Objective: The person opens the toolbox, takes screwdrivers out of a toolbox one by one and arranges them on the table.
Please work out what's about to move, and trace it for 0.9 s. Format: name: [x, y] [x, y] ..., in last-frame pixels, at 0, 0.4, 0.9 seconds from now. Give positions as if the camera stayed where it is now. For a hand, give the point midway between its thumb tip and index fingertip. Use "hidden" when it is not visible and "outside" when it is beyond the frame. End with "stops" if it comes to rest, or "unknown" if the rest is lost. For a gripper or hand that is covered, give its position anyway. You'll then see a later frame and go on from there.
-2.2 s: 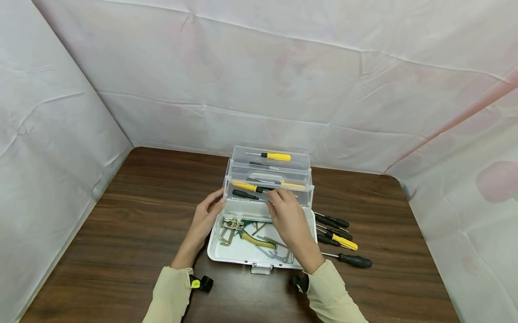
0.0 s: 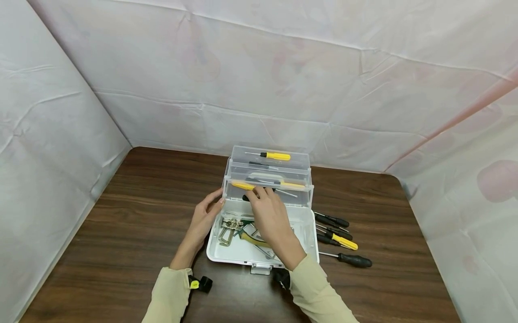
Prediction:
small black screwdriver: [248, 198] [257, 201] [278, 202]
right hand: [249, 200] [258, 201] [278, 202]

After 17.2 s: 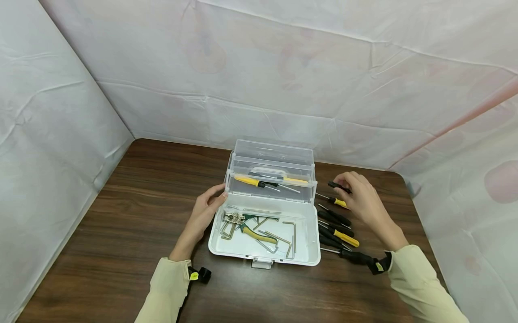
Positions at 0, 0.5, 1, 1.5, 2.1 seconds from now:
thin black screwdriver: [339, 187] [338, 203] [337, 208] hidden hidden
left hand: [224, 190] [225, 190] [224, 190] [224, 186] [227, 173]
right hand: [335, 189] [336, 206] [335, 210] [329, 193] [315, 189]

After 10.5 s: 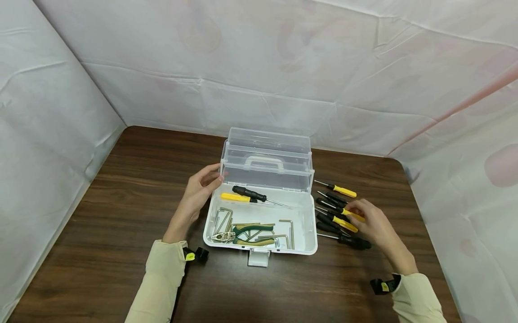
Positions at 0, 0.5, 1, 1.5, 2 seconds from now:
right hand: [347, 215] [347, 217] [346, 218] [345, 215] [333, 209]

